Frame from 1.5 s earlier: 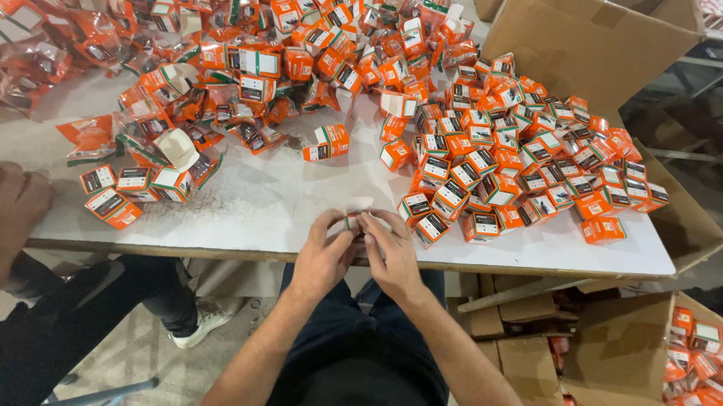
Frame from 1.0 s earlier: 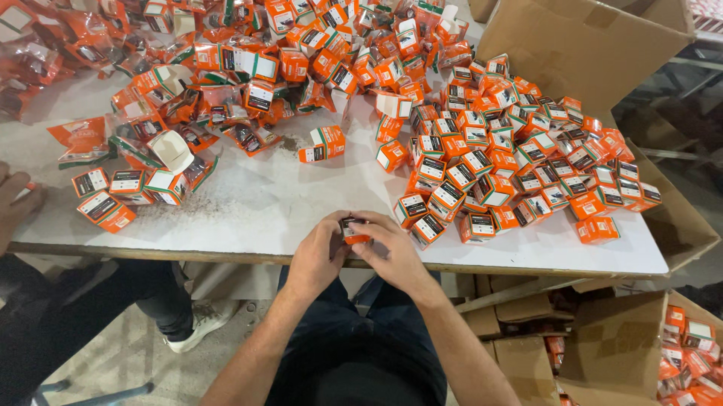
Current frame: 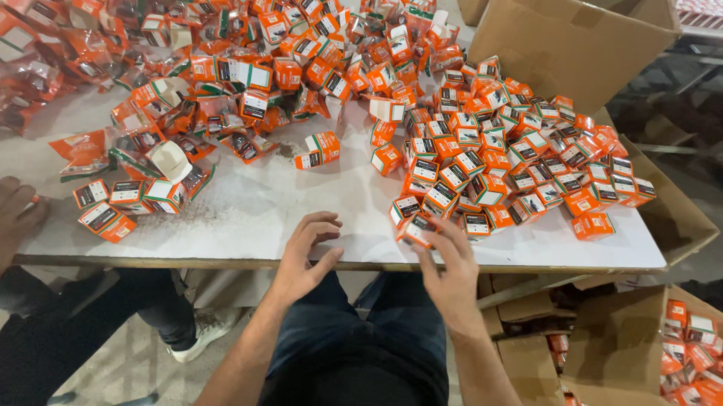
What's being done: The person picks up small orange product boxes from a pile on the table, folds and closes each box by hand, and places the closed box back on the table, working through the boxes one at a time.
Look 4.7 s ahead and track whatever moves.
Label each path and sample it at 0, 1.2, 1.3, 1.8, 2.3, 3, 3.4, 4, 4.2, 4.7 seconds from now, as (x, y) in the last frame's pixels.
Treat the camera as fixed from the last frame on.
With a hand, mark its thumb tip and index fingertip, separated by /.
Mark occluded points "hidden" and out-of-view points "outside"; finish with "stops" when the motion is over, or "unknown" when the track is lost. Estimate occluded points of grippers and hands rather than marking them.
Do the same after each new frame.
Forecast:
small orange product box: hidden (292, 139) (292, 139) (292, 139) (291, 140) (348, 243) (355, 237) (359, 230) (361, 226) (365, 226)
orange and clear plastic packet: hidden (235, 126) (240, 132) (351, 222) (375, 242) (383, 249) (388, 243) (387, 237) (368, 227) (366, 232)
left hand: (339, 250)/(337, 230) (262, 175)/(253, 145) (261, 174)/(259, 153) (351, 236)/(342, 224) (294, 161)/(291, 124) (345, 266)/(347, 241) (333, 246)/(335, 237) (359, 248)/(355, 207) (359, 249)/(361, 209) (362, 248)/(361, 219)
right hand: (420, 247)/(428, 237) (366, 260)/(365, 253) (367, 260)/(365, 251) (352, 216)/(346, 201) (367, 218)/(357, 218) (360, 243)/(371, 221) (375, 238)/(379, 224) (382, 250)/(405, 225) (362, 241)/(371, 216) (367, 244)/(372, 224)

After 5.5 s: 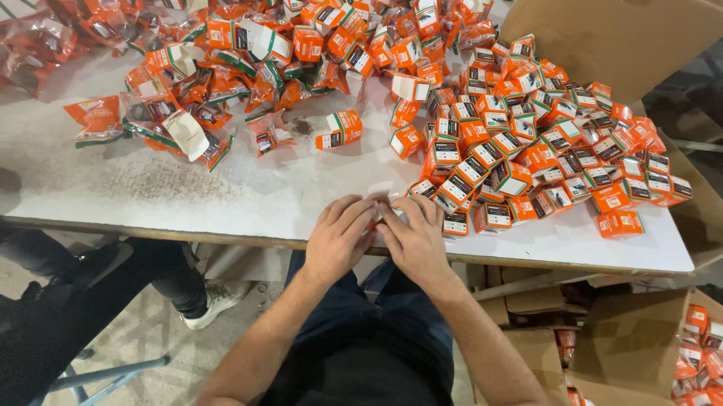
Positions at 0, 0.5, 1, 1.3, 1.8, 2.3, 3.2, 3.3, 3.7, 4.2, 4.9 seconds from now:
small orange product box: (377, 218) (380, 212) (381, 215) (380, 217) (374, 211) (379, 220) (496, 197) stops
small orange product box: (340, 130) (340, 130) (340, 130) (340, 130) (340, 130) (340, 130) (340, 130) (340, 130) (340, 130) (340, 130) (361, 144)
orange and clear plastic packet: (270, 134) (270, 134) (270, 134) (270, 134) (270, 134) (270, 134) (270, 134) (266, 129) (331, 199) (387, 229) (409, 235)
left hand: (368, 236)/(374, 208) (371, 239)/(376, 211) (369, 235)/(369, 213) (370, 233)/(365, 206) (363, 232)/(374, 217) (368, 240)/(363, 211) (311, 160)/(324, 138) (283, 117)/(289, 90) (320, 205)/(318, 178) (368, 262)/(366, 227) (340, 147)/(351, 136)
right hand: (380, 228)/(381, 207) (388, 216)/(387, 201) (390, 225)/(383, 206) (383, 226)/(385, 208) (380, 238)/(380, 214) (373, 231)/(366, 216) (507, 213)/(519, 192) (502, 225)/(513, 209) (374, 242)/(391, 199) (378, 227)/(380, 203) (387, 223)/(396, 204)

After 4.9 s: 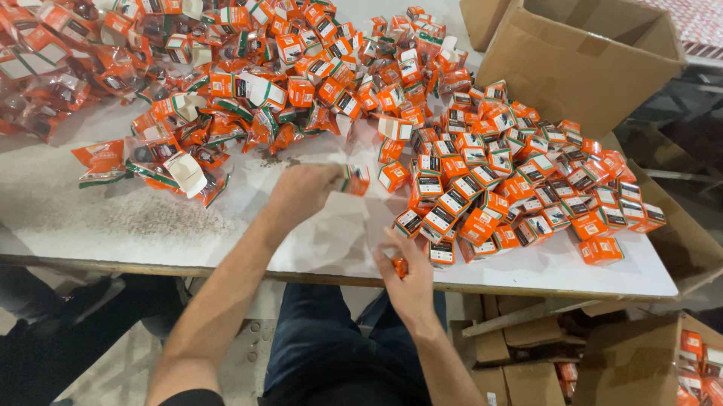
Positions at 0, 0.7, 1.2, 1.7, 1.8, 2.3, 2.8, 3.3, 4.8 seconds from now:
small orange product box: (351, 180) (356, 247) (363, 250) (367, 248) (368, 251) (369, 248) (372, 246) (372, 245) (371, 257)
orange and clear plastic packet: (399, 266) (387, 255) (385, 247) (368, 244) (372, 244) (367, 249) hidden hidden hidden
left hand: (332, 184)/(342, 173) (357, 273)/(344, 253) (364, 268)/(362, 232) (365, 272)/(362, 234) (364, 272)/(364, 235) (363, 269)/(362, 243) (360, 271)/(368, 246) (361, 268)/(363, 252) (360, 273)/(361, 262)
right hand: (378, 255)/(386, 236) (375, 246)/(381, 245) (374, 260)/(396, 231) (374, 255)/(373, 237) (370, 249)/(375, 237) (370, 265)/(372, 240) (383, 263)/(392, 232) (379, 256)/(385, 225) (377, 269)/(373, 252)

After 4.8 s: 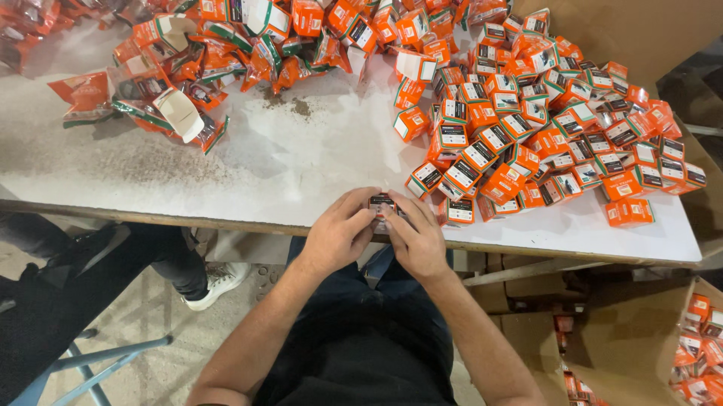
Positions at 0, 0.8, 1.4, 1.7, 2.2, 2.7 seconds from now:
small orange product box: (382, 210) (469, 217) stops
small orange product box: (179, 114) (179, 114) (190, 123) (197, 158) (254, 180) (357, 206)
orange and clear plastic packet: (211, 132) (243, 133) (350, 211) (358, 210) (371, 210) (387, 210)
left hand: (370, 226)/(372, 216) (245, 135)/(237, 131) (213, 112)/(196, 96) (231, 137)/(205, 111) (261, 177)/(277, 161) (350, 196)/(344, 190)
right hand: (388, 222)/(384, 204) (358, 219)/(357, 207) (334, 212)/(344, 204) (346, 204)/(332, 187) (349, 199)/(366, 211) (368, 193)/(379, 188)

